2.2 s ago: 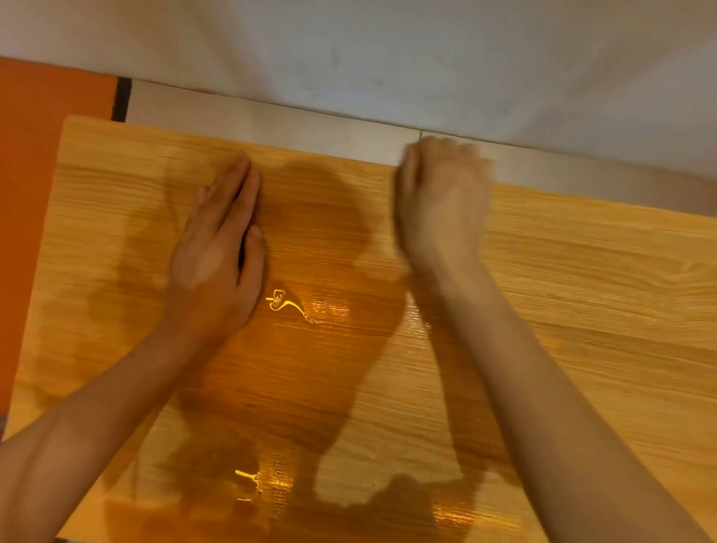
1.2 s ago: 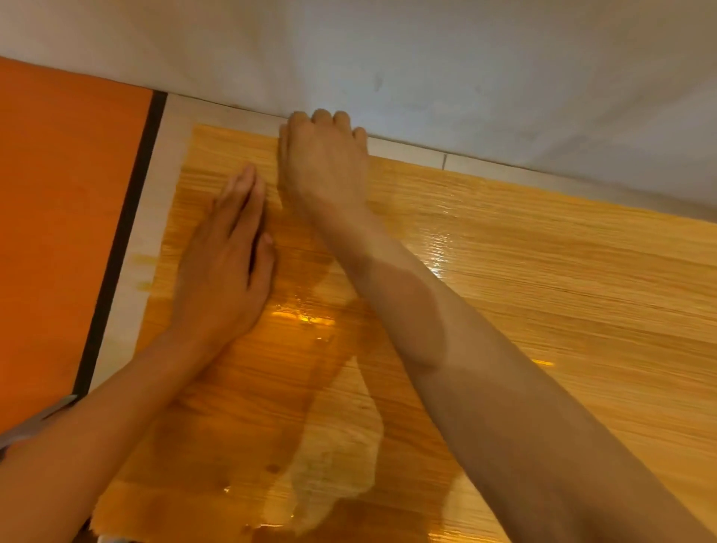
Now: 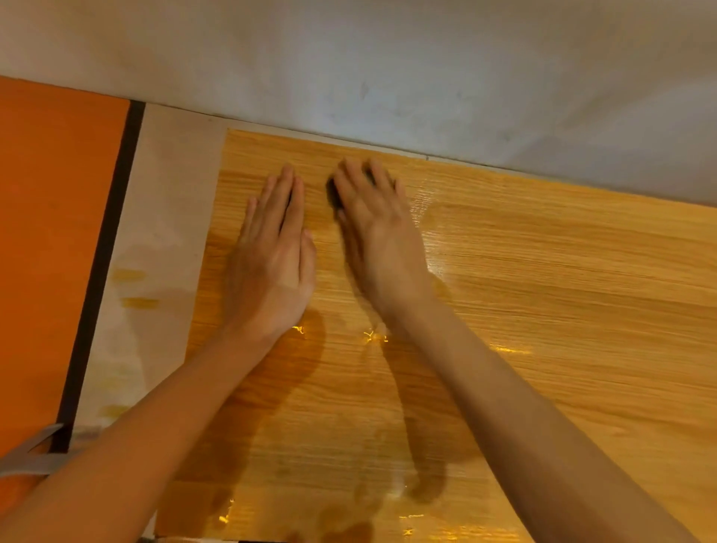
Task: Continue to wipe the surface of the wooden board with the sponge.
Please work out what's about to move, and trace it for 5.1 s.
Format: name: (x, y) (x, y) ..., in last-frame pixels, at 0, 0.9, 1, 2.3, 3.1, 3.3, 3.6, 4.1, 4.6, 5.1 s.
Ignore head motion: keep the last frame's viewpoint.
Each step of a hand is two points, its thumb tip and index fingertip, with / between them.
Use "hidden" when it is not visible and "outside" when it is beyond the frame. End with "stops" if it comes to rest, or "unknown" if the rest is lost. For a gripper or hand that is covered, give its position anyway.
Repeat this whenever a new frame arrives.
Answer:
dark scouring sponge: (347, 190) (387, 212) (422, 160) (501, 255) (396, 297) (492, 301) (363, 313) (331, 349) (336, 369) (357, 396)
left hand: (302, 226)/(292, 178) (305, 222)/(292, 173) (304, 223)/(292, 173) (300, 222)/(289, 175) (304, 223)/(292, 173) (302, 270)/(300, 220) (292, 366)/(287, 310) (292, 362)/(284, 306) (290, 360)/(284, 305) (287, 355)/(281, 304)
right hand: (342, 209)/(342, 172) (382, 228)/(386, 190) (415, 175)/(422, 143) (494, 270)/(510, 241) (398, 317)/(405, 276) (487, 316)/(507, 283) (370, 334)/(374, 289) (329, 374)/(326, 331) (333, 399)/(325, 348) (351, 425)/(346, 372)

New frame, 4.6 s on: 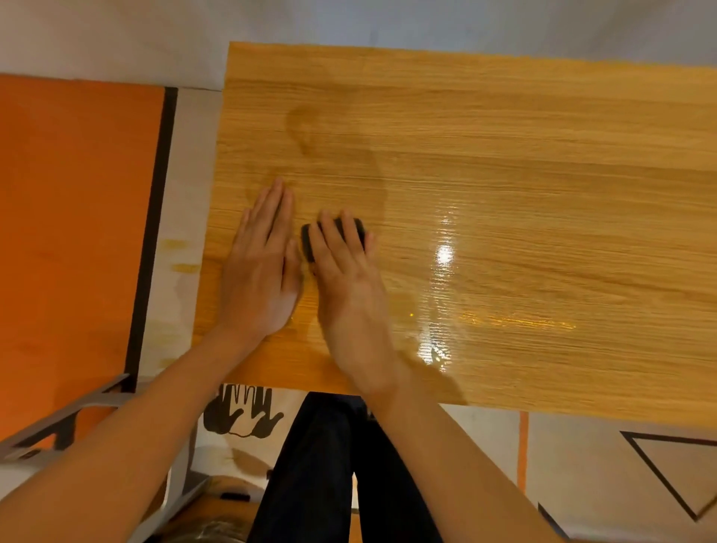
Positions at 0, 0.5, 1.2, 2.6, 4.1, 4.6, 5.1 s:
dark scouring sponge: (330, 240) (352, 265) (389, 286) (485, 320) (309, 356) (325, 366) (335, 366)
left hand: (290, 234)/(283, 187) (288, 232)/(281, 187) (291, 232)/(282, 187) (275, 297)/(267, 250) (272, 299)/(268, 252) (272, 301)/(269, 254) (231, 301)/(228, 256)
right hand: (329, 264)/(320, 222) (348, 292)/(340, 242) (400, 314)/(393, 269) (482, 335)/(491, 296) (312, 375)/(305, 331) (338, 385)/(331, 345) (350, 383)/(334, 345)

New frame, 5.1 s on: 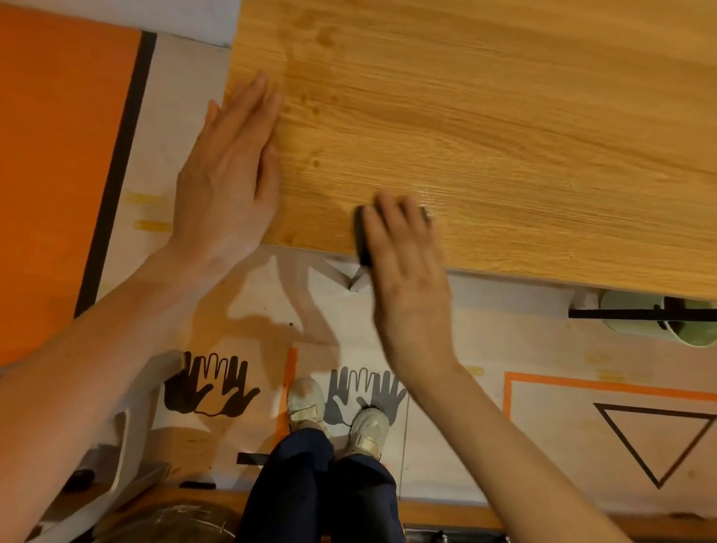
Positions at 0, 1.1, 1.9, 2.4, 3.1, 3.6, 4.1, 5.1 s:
dark scouring sponge: (379, 233) (298, 198) (304, 100) (261, 195) (208, 193) (220, 233) (217, 234) (206, 147)
left hand: (266, 136)/(265, 85) (251, 146)/(257, 100) (232, 150)/(205, 106) (206, 231)/(202, 204) (216, 235)/(200, 217) (168, 268)/(205, 225) (193, 269)/(211, 237) (242, 231)/(182, 241)
right hand: (393, 256)/(382, 204) (288, 217)/(291, 173) (308, 109)/(288, 83) (273, 216)/(239, 186) (217, 203)/(189, 174) (245, 254)/(204, 226) (238, 249)/(194, 220) (195, 139)/(202, 153)

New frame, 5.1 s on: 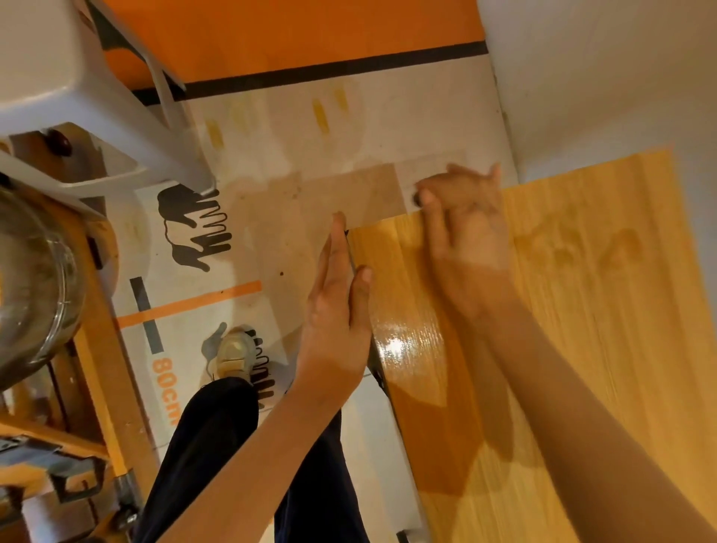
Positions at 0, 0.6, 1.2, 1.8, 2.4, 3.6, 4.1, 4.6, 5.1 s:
dark scouring sponge: (425, 198) (442, 214) (425, 203) (534, 164) (529, 254) (565, 149) (556, 163) (607, 236) (626, 251)
left hand: (366, 265)/(334, 212) (411, 259)/(412, 198) (417, 255)/(407, 199) (424, 256)/(411, 197) (479, 221)/(466, 169) (520, 206)/(511, 163) (515, 207)/(508, 168) (519, 207)/(511, 168) (525, 209)/(515, 167)
right hand: (429, 191)/(418, 194) (445, 229)/(441, 193) (438, 199)/(428, 191) (547, 166)/(527, 160) (517, 273)/(521, 235) (571, 151)/(559, 144) (575, 154)/(555, 164) (602, 262)/(610, 223) (618, 267)/(637, 233)

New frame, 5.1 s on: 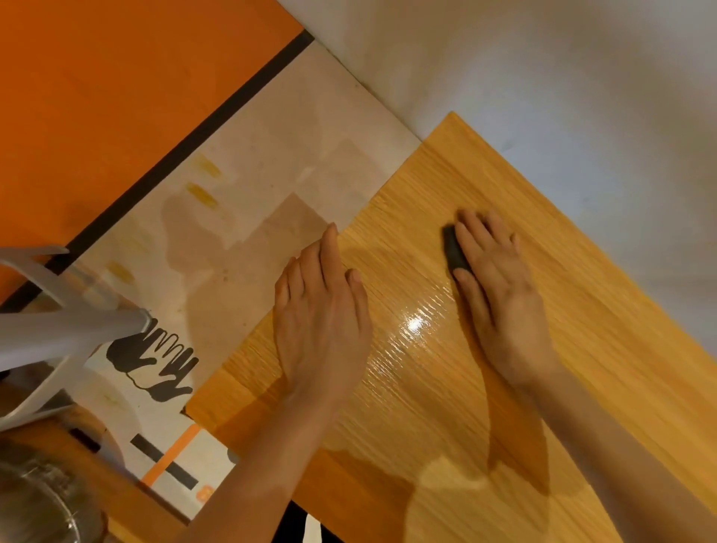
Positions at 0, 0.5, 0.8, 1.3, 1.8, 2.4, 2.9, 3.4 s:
dark scouring sponge: (463, 246) (418, 158) (441, 118) (525, 199) (438, 235) (460, 176) (319, 286) (297, 451)
left hand: (345, 269)/(319, 229) (392, 248)/(366, 193) (393, 247)/(370, 193) (394, 245)/(368, 192) (394, 247)/(368, 191) (220, 425)/(178, 373) (206, 451)/(175, 398) (210, 469)/(181, 403)
right hand: (462, 267)/(463, 222) (420, 168)/(415, 137) (444, 120)/(434, 101) (529, 207)/(536, 173) (440, 256)/(433, 214) (466, 182)/(466, 142) (320, 306)/(325, 261) (290, 479)/(308, 419)

